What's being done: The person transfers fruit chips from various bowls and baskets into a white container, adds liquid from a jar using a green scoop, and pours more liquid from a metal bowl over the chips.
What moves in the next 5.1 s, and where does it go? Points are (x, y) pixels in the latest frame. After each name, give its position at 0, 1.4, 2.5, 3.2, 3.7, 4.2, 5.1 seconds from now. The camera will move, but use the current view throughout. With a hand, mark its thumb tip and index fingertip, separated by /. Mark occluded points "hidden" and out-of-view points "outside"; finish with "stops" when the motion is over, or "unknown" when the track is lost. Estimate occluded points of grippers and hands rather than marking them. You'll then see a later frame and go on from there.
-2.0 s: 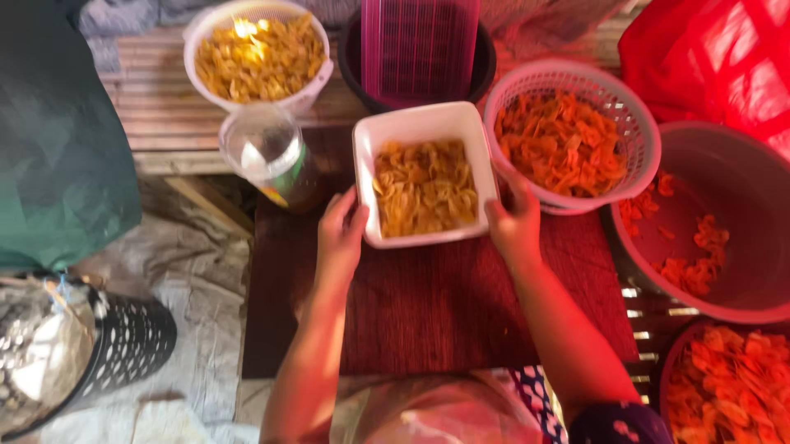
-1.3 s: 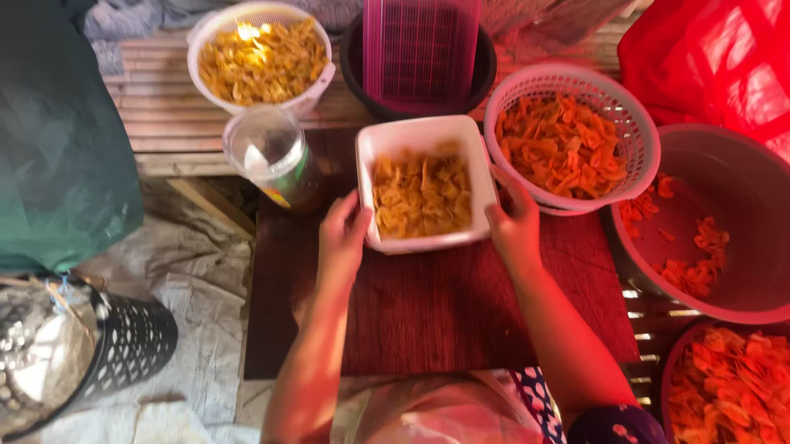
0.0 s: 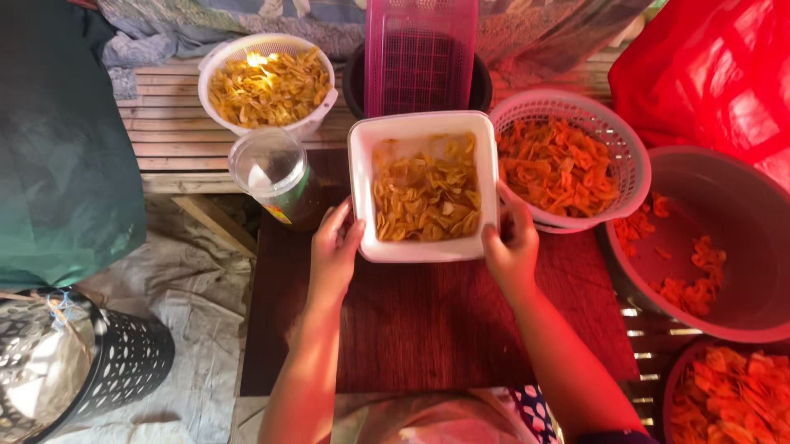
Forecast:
white square plastic tub: (423, 186) (423, 185) (423, 200) (423, 196) (522, 64) (626, 76) (660, 79)
left hand: (364, 214)/(360, 192) (368, 222)/(363, 198) (369, 230)/(365, 207) (368, 229)/(363, 205) (416, 112)/(405, 85) (496, 171)/(486, 153) (495, 171)/(490, 156)
right hand: (491, 220)/(498, 182) (492, 215)/(497, 179) (493, 220)/(495, 184) (493, 215)/(494, 179) (611, 77)/(615, 34) (667, 131)/(667, 80) (687, 148)/(669, 120)

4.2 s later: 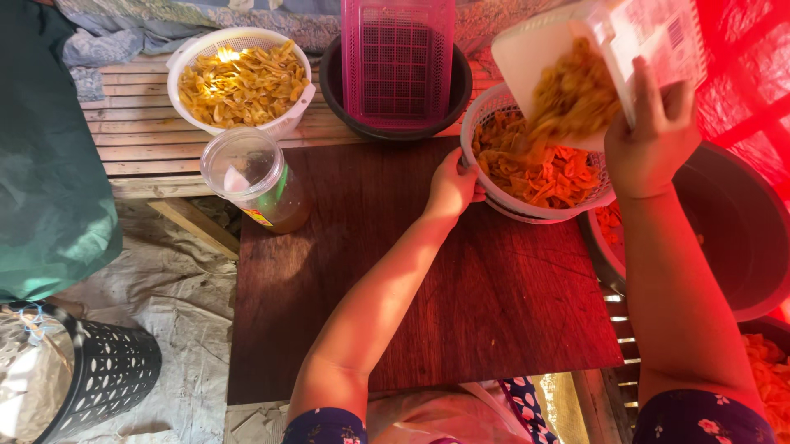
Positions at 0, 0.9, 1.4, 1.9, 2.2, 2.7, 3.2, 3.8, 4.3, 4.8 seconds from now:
white square plastic tub: (599, 68) (632, 70) (645, 78) (659, 75) (648, 91) (598, 99) (379, 188) (396, 197) (393, 198) (391, 204)
large grey basin: (710, 232) (710, 232) (710, 232) (710, 232) (710, 232) (710, 232) (710, 232) (712, 212) (773, 165) (713, 99)
left hand: (476, 166)/(466, 148) (475, 166)/(471, 151) (473, 166)/(470, 150) (470, 168)/(467, 153) (470, 170)/(467, 156) (452, 148)/(428, 112) (327, 217)/(322, 200) (345, 214)/(342, 196) (342, 215)/(339, 198) (360, 178)/(331, 141)
right hand: (640, 122)/(638, 71) (660, 138)/(641, 111) (678, 157)/(665, 123) (685, 156)/(675, 122) (687, 162)/(677, 126) (657, 131)/(697, 80) (688, 235)/(659, 212) (647, 252)/(633, 247) (685, 224)/(680, 217) (665, 192)/(654, 182)

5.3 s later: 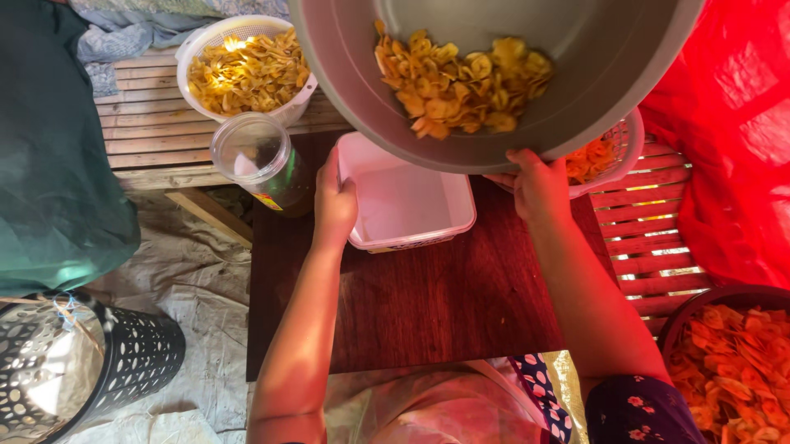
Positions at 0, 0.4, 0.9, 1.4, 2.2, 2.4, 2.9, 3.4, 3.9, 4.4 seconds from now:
white square plastic tub: (405, 191) (406, 196) (407, 195) (403, 187) (416, 178) stops
large grey basin: (494, 49) (434, 63) (489, 62) (757, 73) (771, 128) (775, 132) (769, 109) (746, 59) (716, 26) outside
dark basin full of chips: (734, 368) (734, 368) (734, 368) (734, 368) (734, 368) (734, 368) (774, 383) (742, 299) (698, 195) (672, 180)
left hand: (350, 178)/(336, 148) (347, 183)/(333, 139) (347, 186)/(345, 141) (344, 192)/(344, 156) (395, 169)/(383, 139) (631, 173)/(580, 114) (654, 115)/(646, 111) (624, 89)/(624, 102) (606, 86)/(609, 98) (714, 251)/(691, 268)
right hand: (513, 150)/(518, 127) (492, 162)/(498, 144) (500, 159)/(506, 140) (745, 113)/(738, 119) (747, 211)/(728, 200) (770, 230)/(755, 214) (697, 267)/(717, 276) (627, 232)/(679, 219) (629, 167)/(670, 157) (748, 171)/(785, 160)

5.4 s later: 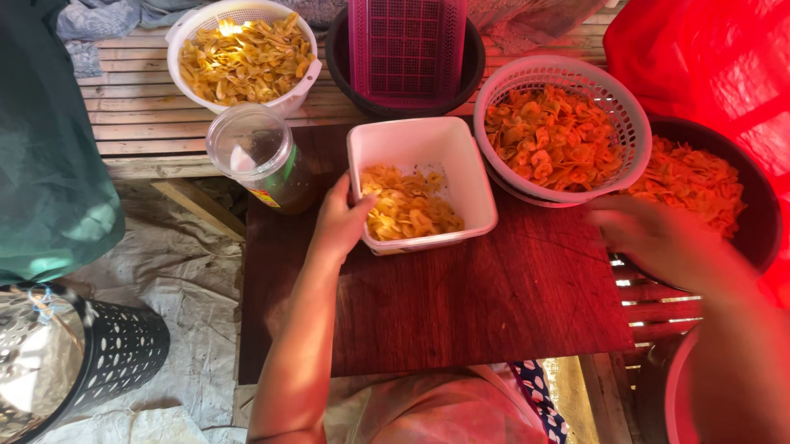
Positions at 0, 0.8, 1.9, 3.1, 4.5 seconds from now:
clear plastic jar of syrup: (260, 157) (260, 157) (306, 153) (315, 153) (315, 150)
green plastic scoop: (290, 163) (290, 163) (315, 170) (429, 153) (325, 156)
left hand: (377, 190)/(366, 164) (206, 147)/(167, 130) (288, 143)/(278, 122) (285, 136)/(280, 119) (291, 139)/(282, 116)
right hand: (602, 227)/(591, 211) (446, 195)/(436, 155) (329, 160)/(329, 160) (482, 152)/(473, 150) (342, 145)/(336, 143)

